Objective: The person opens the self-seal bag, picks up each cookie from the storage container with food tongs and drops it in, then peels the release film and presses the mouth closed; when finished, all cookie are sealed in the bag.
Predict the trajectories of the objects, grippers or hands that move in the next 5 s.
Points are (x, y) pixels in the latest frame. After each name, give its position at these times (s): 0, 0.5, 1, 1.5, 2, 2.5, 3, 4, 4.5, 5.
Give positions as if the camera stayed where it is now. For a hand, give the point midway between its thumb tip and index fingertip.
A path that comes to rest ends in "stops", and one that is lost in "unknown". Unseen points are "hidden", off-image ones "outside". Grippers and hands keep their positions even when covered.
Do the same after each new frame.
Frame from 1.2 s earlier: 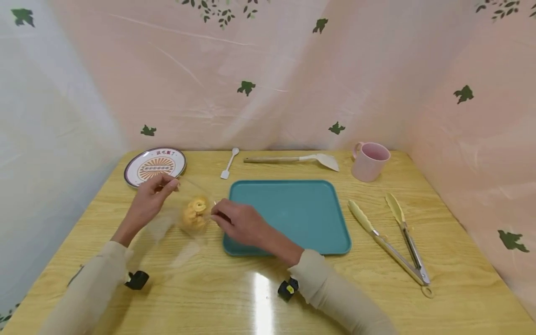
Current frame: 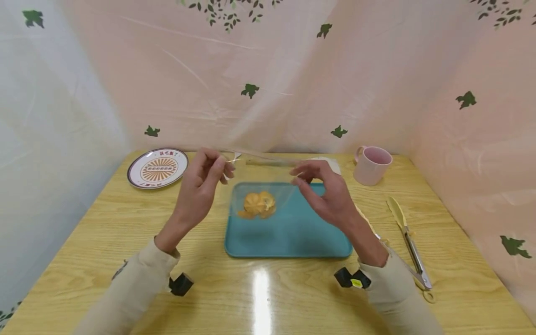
clear self-seal bag with cookies: (258, 188) (272, 191) (275, 192) (269, 191) (264, 200) (266, 208) stops
left hand: (225, 163) (231, 166) (238, 166) (243, 165) (252, 170) (259, 172) (261, 175) (265, 181) stops
right hand: (297, 175) (311, 171) (317, 169) (313, 170) (300, 168) (264, 169) (260, 173) (266, 176) (271, 172) (278, 166)

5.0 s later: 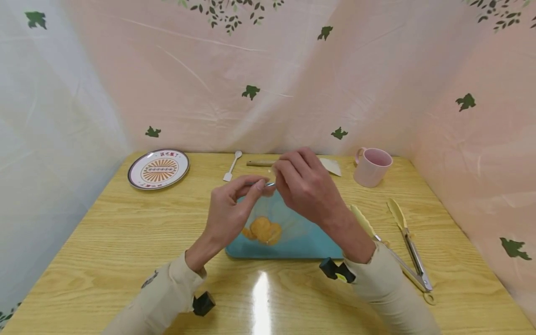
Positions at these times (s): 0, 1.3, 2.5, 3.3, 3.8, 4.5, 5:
clear self-seal bag with cookies: (266, 212) (258, 202) (253, 197) (250, 195) (250, 194) (243, 201) (248, 198)
thin release film strip: (272, 174) (309, 161) (325, 161) (324, 164) (324, 163) (308, 195) (296, 179)
left hand: (268, 184) (243, 175) (233, 171) (227, 168) (226, 167) (225, 166) (227, 163)
right hand: (279, 167) (333, 151) (357, 153) (367, 154) (369, 155) (365, 158) (300, 192)

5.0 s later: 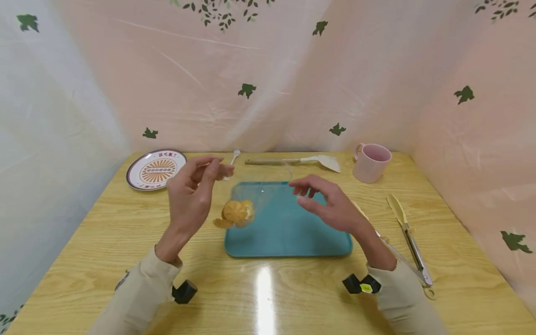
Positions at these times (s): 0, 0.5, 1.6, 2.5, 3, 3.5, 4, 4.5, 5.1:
clear self-seal bag with cookies: (244, 197) (242, 197) (234, 196) (234, 197) (236, 197) (236, 197) (246, 201) (248, 201) (259, 201)
thin release film strip: (291, 177) (292, 191) (306, 204) (315, 211) (315, 212) (318, 223) stops
right hand: (297, 190) (291, 201) (311, 203) (321, 208) (322, 212) (316, 203) (285, 194) (281, 194) (297, 184)

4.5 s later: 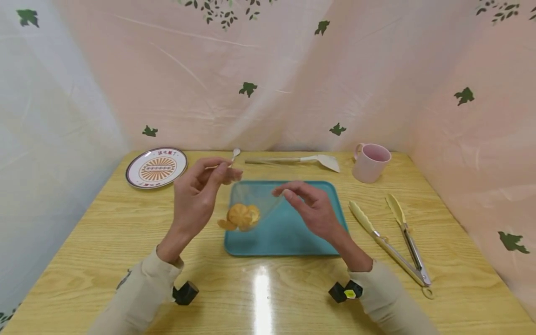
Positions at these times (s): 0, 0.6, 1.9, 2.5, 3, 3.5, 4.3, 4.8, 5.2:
clear self-seal bag with cookies: (250, 200) (261, 200) (267, 204) (268, 204) (267, 201) (264, 199) (263, 198) (268, 198) (269, 200)
right hand: (282, 193) (300, 184) (313, 181) (317, 184) (314, 186) (312, 187) (307, 184) (312, 180) (314, 183)

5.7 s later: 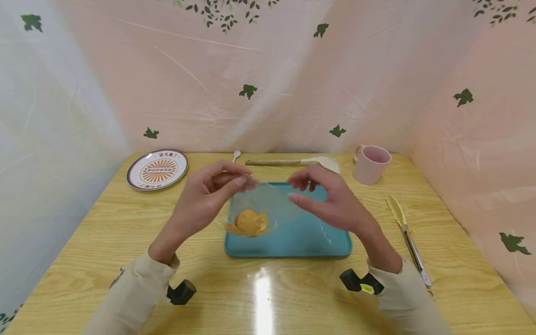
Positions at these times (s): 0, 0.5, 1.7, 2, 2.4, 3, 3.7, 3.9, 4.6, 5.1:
clear self-seal bag with cookies: (255, 208) (258, 210) (258, 208) (259, 208) (260, 209) (257, 209) (252, 206) (245, 208) (203, 224) (189, 241)
left hand: (248, 179) (254, 181) (236, 176) (237, 176) (236, 177) (230, 174) (219, 174) (211, 176) (163, 196) (146, 213)
right hand: (291, 191) (264, 194) (287, 202) (295, 205) (297, 210) (296, 212) (289, 201) (280, 201) (238, 215) (223, 229)

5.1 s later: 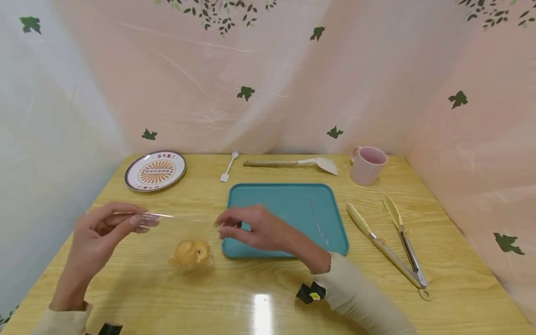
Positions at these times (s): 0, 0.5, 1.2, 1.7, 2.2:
left hand: (144, 214) (152, 205) (168, 197) (170, 198) unknown
right hand: (221, 230) (216, 217) (218, 202) (219, 200) unknown

